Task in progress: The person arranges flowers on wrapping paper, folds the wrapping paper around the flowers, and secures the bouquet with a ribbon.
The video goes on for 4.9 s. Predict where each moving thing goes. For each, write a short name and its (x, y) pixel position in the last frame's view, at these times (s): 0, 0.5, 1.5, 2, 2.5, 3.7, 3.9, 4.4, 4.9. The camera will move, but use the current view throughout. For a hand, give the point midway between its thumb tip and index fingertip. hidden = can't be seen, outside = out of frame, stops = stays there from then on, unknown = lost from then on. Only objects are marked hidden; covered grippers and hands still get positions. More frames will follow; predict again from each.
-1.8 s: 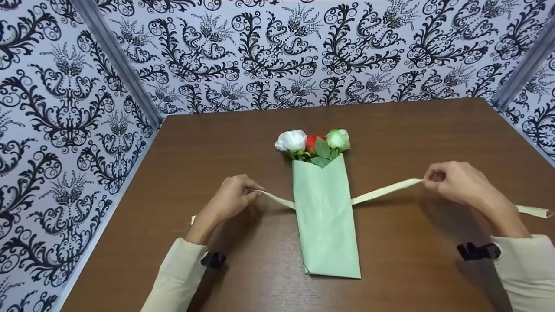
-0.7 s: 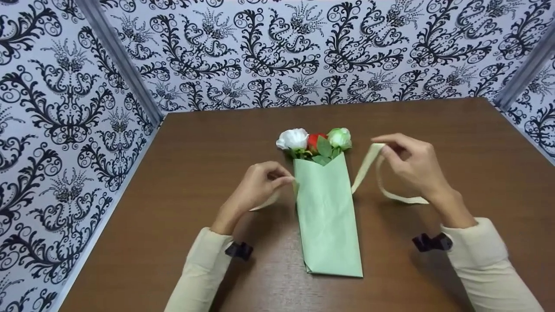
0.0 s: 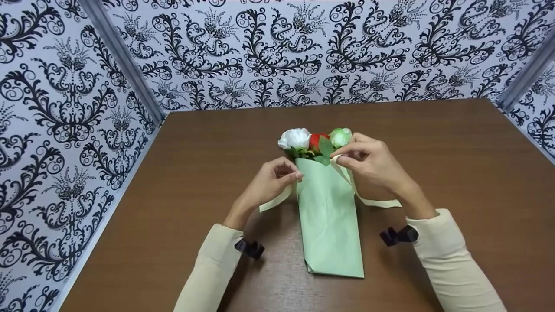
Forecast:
cream ribbon: (349, 177) (334, 182) (306, 173) (308, 175) (309, 176) stops
right hand: (335, 161) (319, 169) (308, 172) (307, 173) (310, 174) (315, 178) (323, 174) (337, 167) (345, 162)

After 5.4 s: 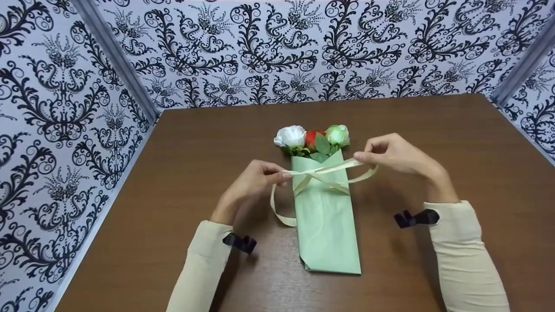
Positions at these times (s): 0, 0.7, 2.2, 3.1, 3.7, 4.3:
cream ribbon: (312, 174) (315, 181) (319, 192) (317, 198) stops
left hand: (291, 180) (276, 186) (240, 203) (203, 212) (196, 210) (200, 209)
right hand: (362, 165) (385, 174) (421, 195) (440, 199) (447, 203) (443, 204)

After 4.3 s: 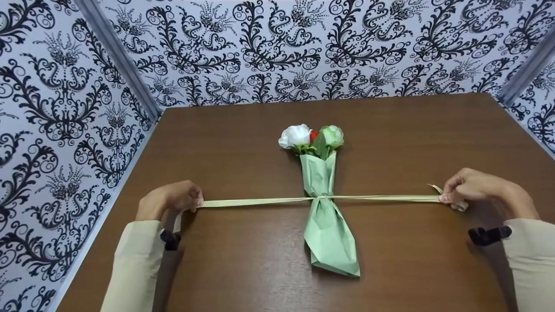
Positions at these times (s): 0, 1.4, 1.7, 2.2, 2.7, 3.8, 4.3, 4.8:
left hand: (202, 208) (273, 201) (278, 206) (294, 188) (300, 180) (300, 189) stops
right hand: (448, 206) (395, 200) (388, 204) (392, 195) (385, 185) (349, 145) (340, 154) (347, 186)

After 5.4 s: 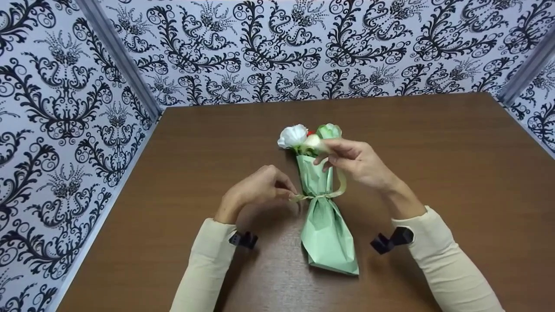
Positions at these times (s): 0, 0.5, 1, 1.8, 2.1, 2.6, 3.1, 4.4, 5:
left hand: (296, 199) (299, 191) (301, 181) (301, 183) (301, 195) (292, 198) (305, 191) (311, 181) (307, 179)
right hand: (320, 154) (318, 161) (306, 183) (306, 183) (306, 181) (310, 175) (312, 173) (307, 180) (319, 195)

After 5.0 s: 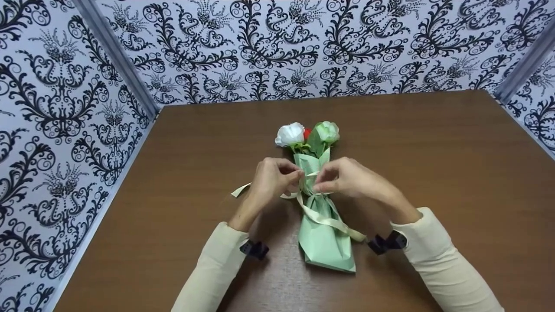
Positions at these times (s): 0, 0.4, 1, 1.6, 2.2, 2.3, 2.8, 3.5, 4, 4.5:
cream ribbon: (309, 196) (308, 194) (314, 190) (314, 190) (314, 190) (314, 190) (316, 196) (328, 196) (322, 191) (319, 190)
left hand: (305, 177) (301, 176) (292, 175) (290, 176) (289, 177) (289, 178) (294, 176) (326, 192) (317, 192) (311, 190)
right hand: (316, 192) (322, 222) (366, 208) (395, 206) (405, 203) (406, 204) (396, 201) (394, 195) stops

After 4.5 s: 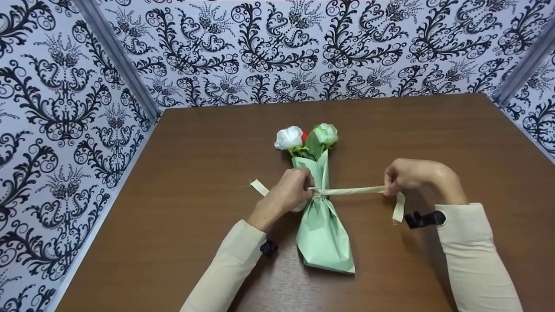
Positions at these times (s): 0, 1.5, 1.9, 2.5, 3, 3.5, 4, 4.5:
left hand: (311, 192) (310, 190) (312, 189) (294, 211) (303, 218) (285, 209) (279, 210) (288, 211)
right hand: (389, 196) (324, 193) (325, 194) (325, 192) (326, 193) (348, 193) (355, 194) (347, 191)

